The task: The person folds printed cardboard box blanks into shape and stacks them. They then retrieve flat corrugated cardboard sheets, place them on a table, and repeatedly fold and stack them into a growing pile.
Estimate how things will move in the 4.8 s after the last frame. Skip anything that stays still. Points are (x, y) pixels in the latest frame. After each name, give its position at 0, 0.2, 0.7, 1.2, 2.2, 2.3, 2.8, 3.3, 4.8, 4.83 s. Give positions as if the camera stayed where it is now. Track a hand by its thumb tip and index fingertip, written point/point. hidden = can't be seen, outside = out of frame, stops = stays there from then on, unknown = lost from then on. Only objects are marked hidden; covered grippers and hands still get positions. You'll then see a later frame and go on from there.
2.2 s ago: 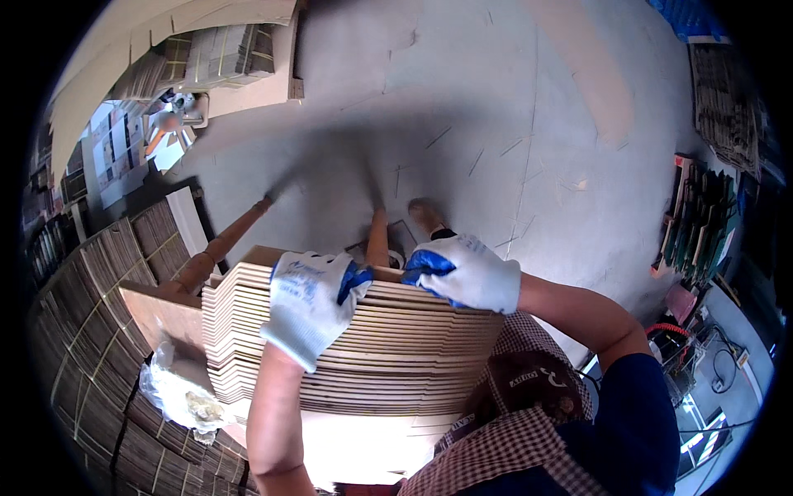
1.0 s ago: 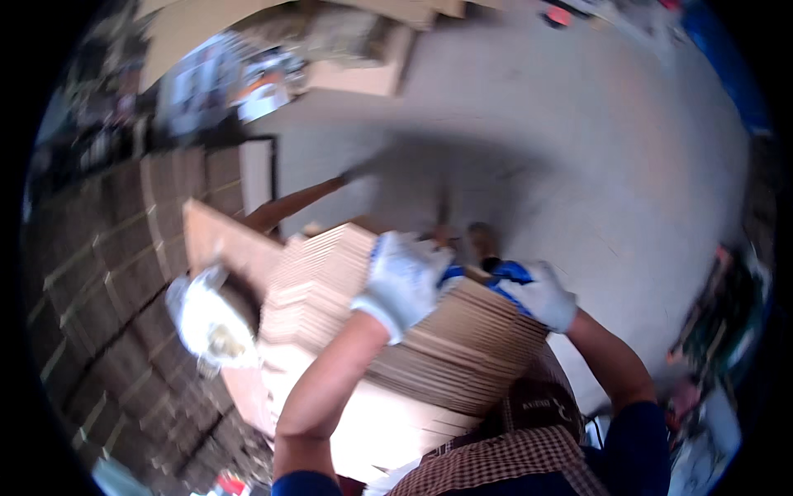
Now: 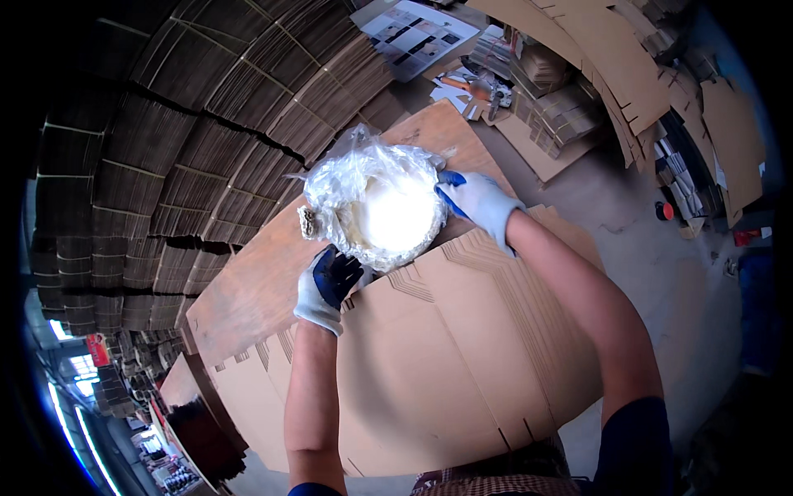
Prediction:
stack of flat brown cardboard box blanks: (428, 353) (428, 353) (428, 353) (428, 353) (407, 354) (407, 355) (402, 365) (403, 371) (418, 366) (420, 367)
plastic-lined glue bowl: (378, 208) (377, 200) (380, 172) stops
left hand: (328, 250)/(339, 243) (342, 246)/(353, 239) (369, 302)/(360, 275) (590, 329)/(595, 302) (538, 216)/(532, 211) (540, 212)/(533, 210) (547, 218)/(537, 214) (550, 232)/(542, 223) (564, 244)/(545, 224) (565, 245)/(547, 224)
right hand: (439, 185)/(444, 190) (431, 162)/(436, 166) (580, 192)/(570, 193) (608, 355)/(595, 351) (600, 365)/(585, 364) (594, 370)/(579, 368) (593, 382)/(578, 377) (599, 377)/(582, 373) (619, 356)/(603, 349) (616, 352)/(602, 346)

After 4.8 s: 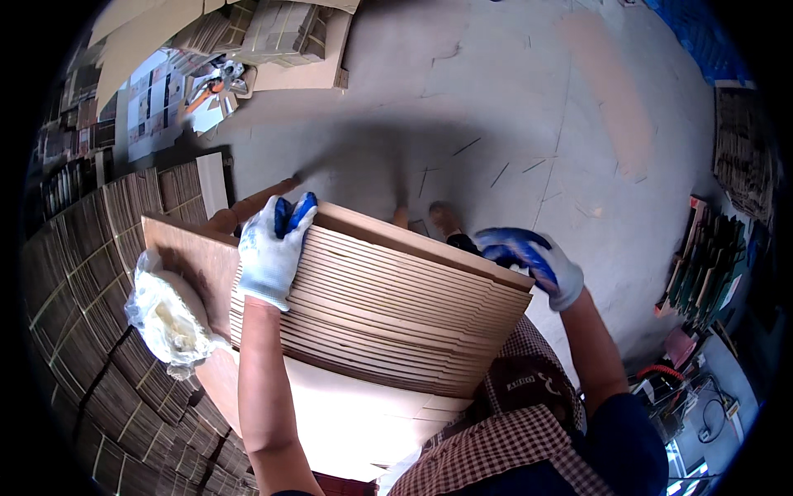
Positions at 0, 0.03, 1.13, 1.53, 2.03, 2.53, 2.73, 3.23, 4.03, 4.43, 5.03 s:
stack of flat brown cardboard box blanks: (369, 345) (369, 345) (348, 345) (369, 350) (368, 350) (346, 346) (342, 345) (340, 345) (346, 349) (346, 348) (339, 343)
left hand: (308, 210)/(282, 204) (310, 209)/(284, 202) (446, 302)/(436, 256) (401, 264)/(409, 244) (396, 266)/(399, 245) (429, 293)/(431, 265) (432, 294)/(433, 266) (436, 293)/(430, 265) (422, 291)/(417, 270) (427, 295)/(416, 269) (413, 309)/(413, 277)
right hand: (510, 245)/(487, 243) (501, 245)/(482, 242) (475, 264)/(468, 254) (473, 255)/(464, 250) (467, 260)/(460, 255) (461, 262)/(453, 249) (461, 263)/(454, 249) (459, 267)/(459, 250) (456, 266)/(459, 254) (460, 272)/(459, 241) (463, 278)/(459, 250)

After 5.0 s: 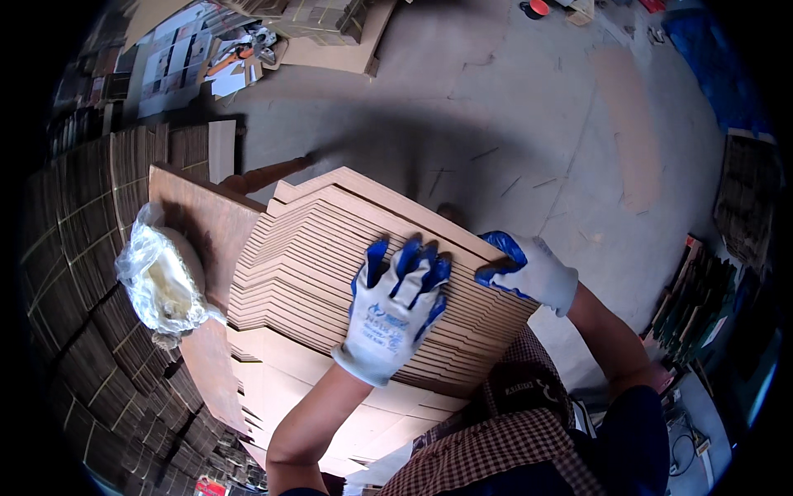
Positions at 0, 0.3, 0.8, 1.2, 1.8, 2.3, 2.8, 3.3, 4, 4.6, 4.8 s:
left hand: (436, 300)/(443, 267) (433, 320)/(434, 289) (466, 300)/(465, 280) (467, 286)/(455, 265) (460, 303)/(452, 278) (466, 311)/(450, 288) (452, 303)/(444, 278) (444, 308)/(438, 287) (282, 236)/(252, 212) (276, 220)/(262, 206) (279, 214)/(266, 200)
right hand: (484, 276)/(481, 248) (483, 267)/(471, 243) (477, 272)/(473, 240) (480, 271)/(474, 239) (473, 288)/(472, 242) (476, 285)/(477, 248) (475, 288)/(478, 248) (472, 295)/(476, 261) (469, 268)/(467, 230) (463, 264)/(464, 227) (460, 250)/(457, 224)

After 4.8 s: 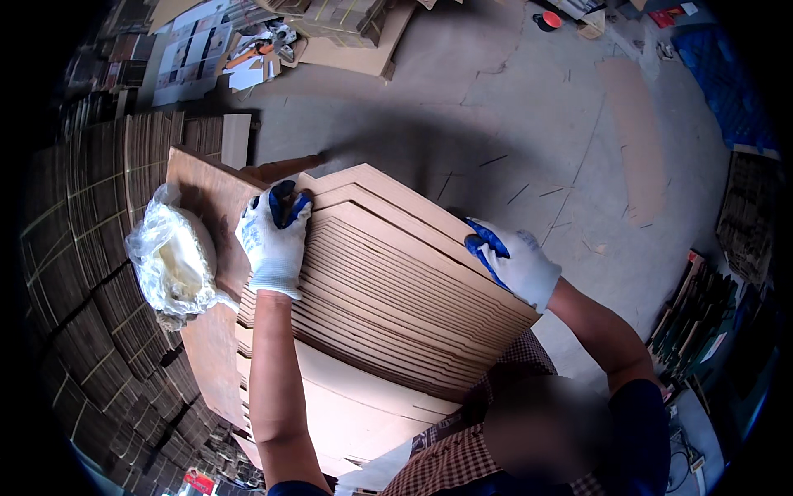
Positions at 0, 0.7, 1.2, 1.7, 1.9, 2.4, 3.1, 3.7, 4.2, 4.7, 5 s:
left hand: (299, 201)/(288, 187) (331, 210)/(330, 177) (316, 198)/(317, 178) (326, 193)/(322, 177) (326, 190)/(323, 173) (359, 259)/(350, 218) (468, 347)/(462, 273) (448, 325)/(453, 280) (478, 334)/(497, 304) (499, 335)/(481, 303) (495, 321)/(476, 301)
right hand: (471, 245)/(468, 222) (448, 220)/(434, 199) (446, 222)/(431, 199) (452, 224)/(436, 202) (453, 225)/(438, 202) (467, 281)/(473, 215) (462, 277)/(468, 212) (481, 284)/(489, 212) (494, 291)/(507, 233) stops

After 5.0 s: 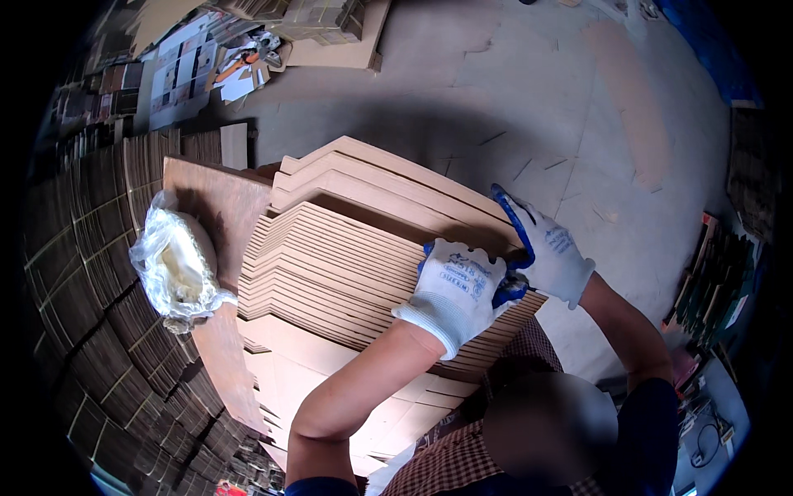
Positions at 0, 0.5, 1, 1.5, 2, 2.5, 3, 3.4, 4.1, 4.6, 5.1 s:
stack of flat brown cardboard box blanks: (365, 320) (363, 334) (366, 323) (361, 324) (361, 320) (361, 318) (360, 322) (358, 325) (349, 324) (345, 324) (361, 329)
left hand: (506, 290)/(484, 272) (505, 292)/(485, 287) (497, 289)/(482, 283) (483, 293)/(470, 288) (489, 284)/(477, 279) (485, 293)/(486, 279) (432, 323)/(422, 298) (453, 310)/(454, 278) (282, 241)/(259, 218) (245, 245)/(244, 226) (252, 210)/(254, 215)
right hand: (503, 261)/(503, 199) (503, 263)/(504, 197) (500, 265)/(503, 199) (499, 268)/(509, 201) (504, 272)/(509, 200) (506, 263)/(506, 199) (481, 271)/(496, 192) (479, 265)/(488, 188) (489, 262)/(490, 183) (492, 262)/(492, 184) (484, 266)/(488, 186)

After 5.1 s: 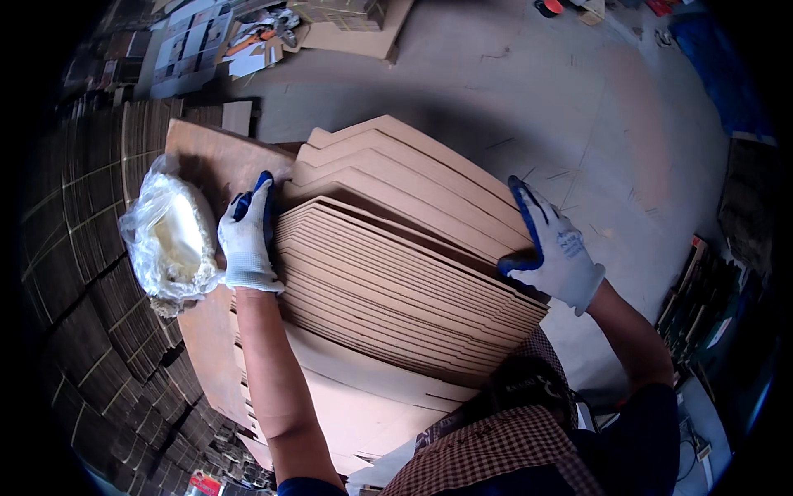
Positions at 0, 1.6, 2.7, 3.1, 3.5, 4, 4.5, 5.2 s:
left hand: (267, 182)/(266, 189) (478, 269)/(449, 257) (471, 285)/(452, 254) (466, 272)/(449, 249) (461, 277)/(469, 260) (492, 335)/(481, 262) (486, 347)/(478, 274) (475, 312)/(482, 287)

